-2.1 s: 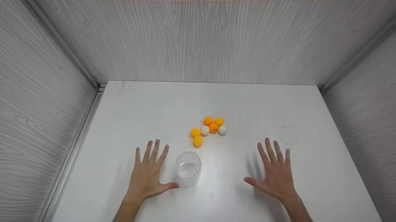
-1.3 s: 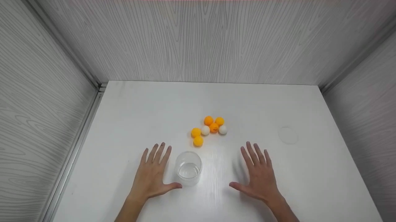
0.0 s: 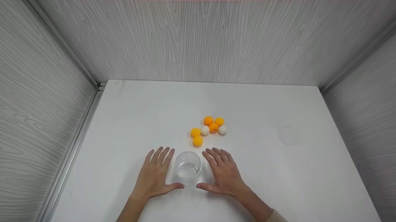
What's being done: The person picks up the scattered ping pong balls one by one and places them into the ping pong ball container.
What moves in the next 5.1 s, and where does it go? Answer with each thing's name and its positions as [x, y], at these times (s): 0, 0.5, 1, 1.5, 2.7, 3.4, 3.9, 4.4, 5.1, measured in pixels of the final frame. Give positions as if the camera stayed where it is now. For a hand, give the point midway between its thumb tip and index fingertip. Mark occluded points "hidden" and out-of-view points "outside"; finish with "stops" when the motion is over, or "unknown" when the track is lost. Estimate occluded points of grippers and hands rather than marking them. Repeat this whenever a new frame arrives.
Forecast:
clear plastic container: [188, 168] [188, 168] [188, 168] [189, 168] [201, 168] [208, 167] [214, 165] [219, 164] [225, 162]
left hand: [176, 164] [178, 164] [180, 165] [181, 167] [191, 166] [198, 165] [203, 163] [209, 161] [214, 160]
right hand: [198, 165] [194, 166] [192, 166] [193, 165] [205, 165] [212, 165] [218, 163] [223, 162] [228, 160]

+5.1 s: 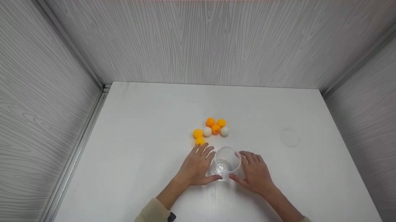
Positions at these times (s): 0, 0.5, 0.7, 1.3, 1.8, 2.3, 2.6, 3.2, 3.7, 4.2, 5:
left hand: [216, 161] [218, 159] [218, 159] [218, 159] [218, 159] [216, 158] [209, 155] [199, 147] [199, 144] stops

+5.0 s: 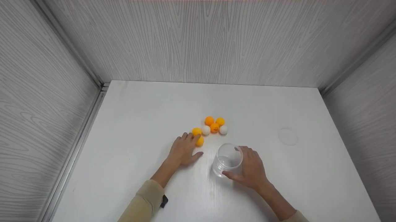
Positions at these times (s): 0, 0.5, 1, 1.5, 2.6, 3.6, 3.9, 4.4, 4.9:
orange ping pong ball: [199, 142] [199, 145] [200, 146] [201, 144] [209, 143] [224, 149] [228, 151] [230, 153] [223, 167]
left hand: [199, 140] [198, 142] [199, 142] [200, 141] [208, 139] [223, 146] [227, 148] stops

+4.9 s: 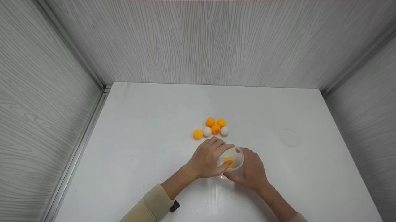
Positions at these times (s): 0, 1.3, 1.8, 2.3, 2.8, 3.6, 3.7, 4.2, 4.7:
left hand: [230, 151] [223, 148] [216, 143] [206, 138] [200, 133] [198, 128] stops

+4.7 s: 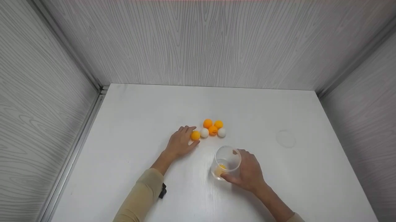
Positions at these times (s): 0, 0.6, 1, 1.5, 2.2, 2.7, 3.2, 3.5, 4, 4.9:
orange ping pong ball: [195, 136] [195, 136] [195, 136] [195, 136] [196, 136] [194, 136] [194, 136] [193, 137] [194, 136] [200, 143]
left hand: [195, 131] [194, 132] [194, 132] [194, 132] [194, 132] [192, 132] [192, 133] [192, 133] [193, 134] [199, 140]

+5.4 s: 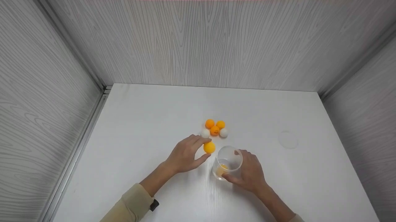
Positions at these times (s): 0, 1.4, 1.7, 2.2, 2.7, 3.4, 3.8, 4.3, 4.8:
orange ping pong ball: [209, 147] [225, 155] [228, 156] [230, 155] [228, 166] stops
left hand: [208, 145] [224, 152] [226, 153] [228, 153] [228, 153] [226, 150] [223, 146] [219, 143] [210, 138]

